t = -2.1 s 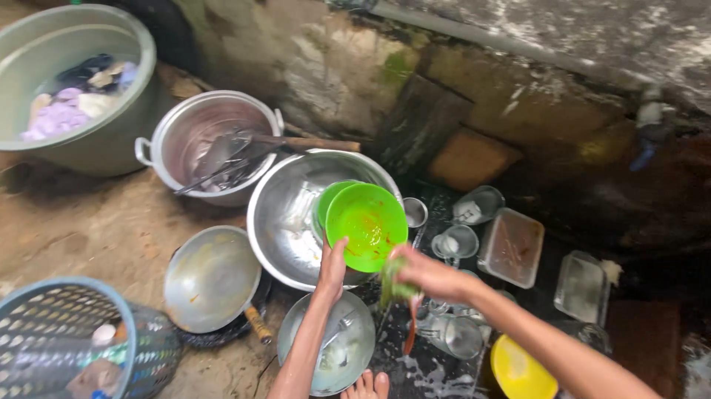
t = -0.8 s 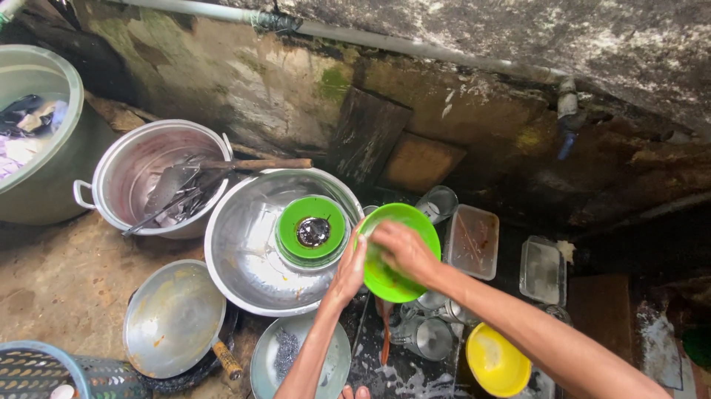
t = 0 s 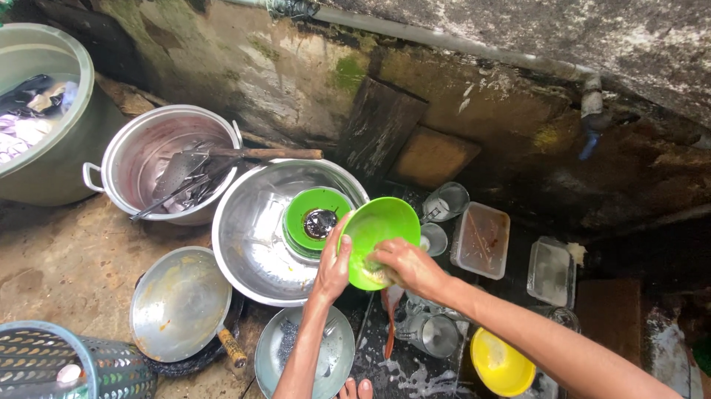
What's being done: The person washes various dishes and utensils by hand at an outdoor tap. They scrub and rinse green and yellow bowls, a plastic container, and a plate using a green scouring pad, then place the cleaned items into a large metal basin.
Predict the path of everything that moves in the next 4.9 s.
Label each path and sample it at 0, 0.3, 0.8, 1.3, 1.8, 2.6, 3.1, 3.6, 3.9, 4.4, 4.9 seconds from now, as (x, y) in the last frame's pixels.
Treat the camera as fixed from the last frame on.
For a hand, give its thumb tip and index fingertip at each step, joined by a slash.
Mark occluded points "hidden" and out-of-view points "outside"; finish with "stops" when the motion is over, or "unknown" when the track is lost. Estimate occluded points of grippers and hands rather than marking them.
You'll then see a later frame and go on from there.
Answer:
green plastic bowl: (380, 242) (374, 244) (389, 250) (403, 258) (407, 272) (389, 259) (393, 260) (411, 267) (402, 262) (394, 262) (374, 217)
green scouring pad: (377, 266) (388, 255) (372, 230) (375, 243) (374, 273) (394, 275) (399, 267) (394, 243) (406, 236) (427, 226) (413, 226)
left hand: (344, 232)/(350, 209) (347, 239)/(353, 213) (348, 242)/(350, 225) (356, 239)/(358, 234) (363, 241)/(364, 235) (354, 238)/(353, 233) (358, 237)/(359, 228) (371, 237)/(371, 228) (360, 241)/(359, 236) (361, 248)/(359, 236) (366, 217)/(339, 219)
right hand: (387, 265)/(373, 262) (394, 251)/(377, 244) (375, 244)/(373, 217) (383, 257)/(374, 248) (381, 268)/(372, 265) (393, 281)/(390, 275) (401, 278)/(397, 271) (400, 260)/(397, 252) (403, 260)/(401, 256) (420, 232)/(412, 226) (408, 228)/(409, 208)

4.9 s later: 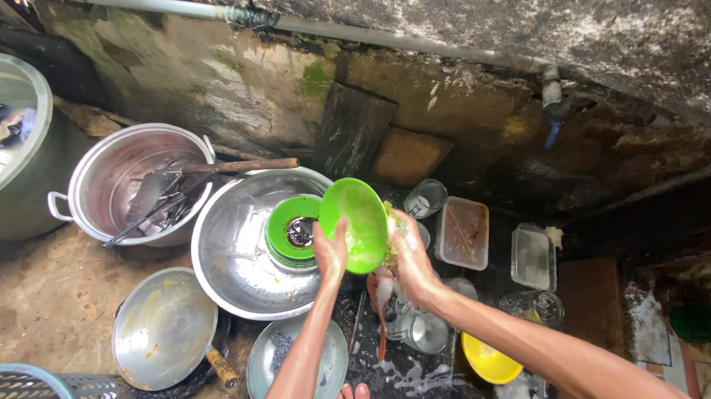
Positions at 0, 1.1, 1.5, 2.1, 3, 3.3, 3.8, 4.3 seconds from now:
green plastic bowl: (353, 225) (340, 242) (342, 244) (360, 252) (486, 253) (520, 261) (545, 267) (545, 267)
green plastic bowl: (294, 227) (294, 227) (294, 227) (294, 227) (294, 227) (294, 227) (300, 234) (345, 223)
green scouring pad: (391, 231) (387, 253) (373, 244) (388, 240) (524, 305) (506, 289) (482, 267) (530, 196)
left hand: (346, 224)/(320, 229) (344, 262)/(337, 254) (335, 272)/(327, 266) (352, 231)/(341, 230) (457, 249)/(443, 234) (449, 249)/(446, 238) (289, 253)/(265, 250) (318, 239)/(312, 227)
right hand: (386, 234)/(386, 213) (386, 236)/(376, 217) (374, 249)/(368, 220) (387, 224)/(376, 208) (544, 262)/(527, 262) (535, 280)/(546, 277) (481, 248)/(471, 254) (535, 170)/(535, 168)

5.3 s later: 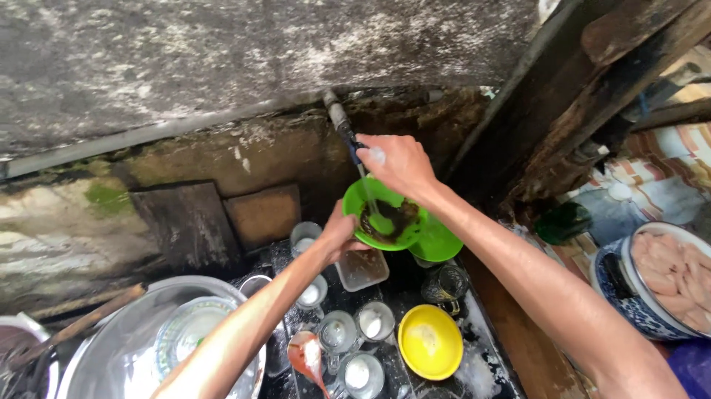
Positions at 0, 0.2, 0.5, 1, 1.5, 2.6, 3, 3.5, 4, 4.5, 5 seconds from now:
green plastic bowl: (384, 214) (394, 220) (410, 219) (376, 199) (375, 216) (382, 189) (379, 203) (358, 217) (378, 200) (367, 212) (321, 201)
green scouring pad: hidden hidden hidden hidden hidden (380, 147) (381, 155) (383, 166) (385, 157) (387, 148) (371, 180)
left hand: (362, 224)/(359, 201) (368, 230)/(366, 208) (380, 225)/(379, 203) (360, 217)/(347, 189) (353, 230)/(345, 215) (363, 204)/(375, 202) (352, 214)/(345, 199) (329, 221)/(324, 209) (351, 211)/(344, 204) (343, 209)/(343, 216) (342, 225)/(307, 195)
right hand: (365, 151)/(359, 139) (365, 149)/(360, 136) (365, 150)/(361, 137) (364, 152)/(361, 139) (363, 149)/(360, 137) (372, 121)/(367, 108) (373, 140)/(370, 132) (376, 140)/(370, 133) (377, 139)/(369, 138) (376, 123)/(371, 114) (359, 166)/(365, 163)

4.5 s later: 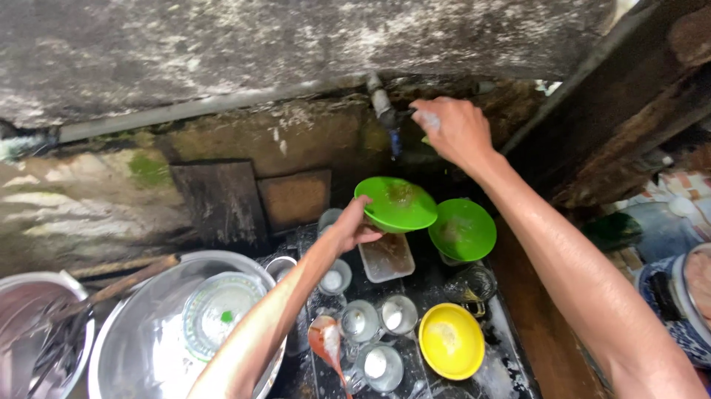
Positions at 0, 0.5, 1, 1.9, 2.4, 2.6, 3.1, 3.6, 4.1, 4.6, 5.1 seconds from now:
green plastic bowl: (396, 204) (350, 191) (148, 323) (157, 392) (213, 361) (255, 337) (284, 321) (289, 341) (304, 334) (337, 334) (307, 327)
green scouring pad: (428, 140) (406, 172) (268, 342) outside (265, 278) (266, 297) (297, 331) (319, 305) (316, 289) (313, 308) (318, 346)
left hand: (372, 198)/(370, 205) (372, 214)/(339, 181) (172, 330)/(138, 331) outside (201, 353)/(197, 338) (231, 328)/(234, 304) (254, 318)/(261, 297) (256, 326)/(263, 301) (266, 323)/(270, 299) (290, 324)/(299, 304) (279, 319)/(280, 304)
right hand: (419, 112)/(414, 102) (395, 156)/(400, 153) (278, 353)/(257, 344) outside (276, 287)/(257, 267) (279, 305)/(271, 292) (303, 334)/(296, 318) (321, 317)/(314, 312) (325, 306)/(310, 298) (314, 319)/(315, 308) (327, 340)/(321, 342)

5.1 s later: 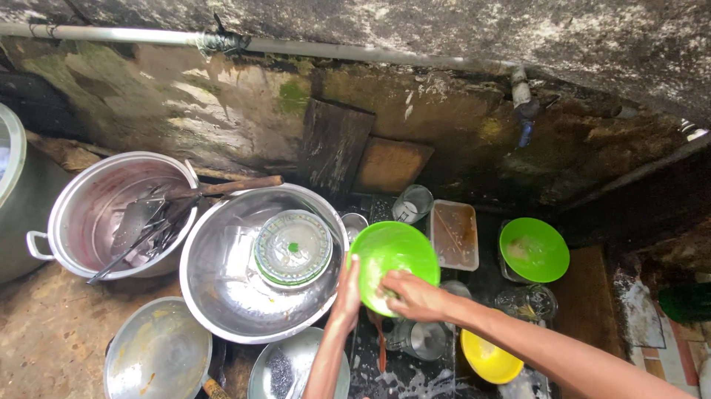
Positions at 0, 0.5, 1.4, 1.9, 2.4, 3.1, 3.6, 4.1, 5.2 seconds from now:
green plastic bowl: (392, 267) (405, 296) (411, 238) (426, 243) (460, 253) (529, 250) (537, 251) stops
green scouring pad: (383, 293) (409, 235) (446, 263) (462, 270) (503, 278) (506, 339) (439, 299) (317, 398) (346, 253)
clear glass dish with green sticker: (293, 246) (293, 246) (293, 246) (293, 246) (293, 246) (293, 246) (293, 246) (293, 252) (385, 259)
left hand: (360, 257)/(355, 248) (387, 277)/(389, 267) (406, 230)/(396, 226) (425, 231)/(419, 229) (464, 238)/(449, 235) (506, 256)/(501, 251) (347, 254)/(342, 245) (283, 277)/(256, 282) (341, 267)/(338, 248)
right hand: (393, 290)/(387, 291) (416, 220)/(396, 229) (452, 248)/(443, 236) (466, 255)/(464, 243) (513, 258)/(501, 244) (525, 337)/(511, 323) (449, 291)/(439, 277) outside (348, 275)/(347, 253)

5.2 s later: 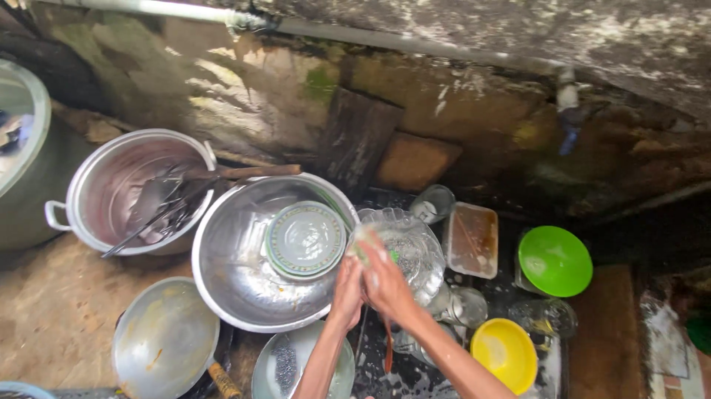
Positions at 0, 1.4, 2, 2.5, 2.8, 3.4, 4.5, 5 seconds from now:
green scouring pad: (361, 246) (415, 291) (458, 293) (509, 303) (527, 269) (546, 266) (326, 363) (369, 285)
clear glass dish with green sticker: (400, 256) (405, 265) (416, 265) (481, 270) (496, 245) (481, 242) stops
white bowl with patterned rim: (306, 238) (306, 238) (306, 238) (306, 238) (306, 238) (309, 242) (301, 242) (356, 255)
left hand: (355, 260)/(353, 241) (382, 252)/(368, 265) (400, 251)/(380, 247) (459, 254)/(435, 247) (388, 237)/(384, 227) (296, 258)/(270, 264) (287, 271)/(273, 240) (317, 261)/(307, 249)
right hand: (361, 269)/(361, 246) (428, 282)/(418, 271) (472, 273)/(451, 255) (540, 300)/(511, 278) (520, 253)/(534, 254) (531, 257)/(536, 259) (332, 347)/(328, 349) (361, 293)/(355, 280)

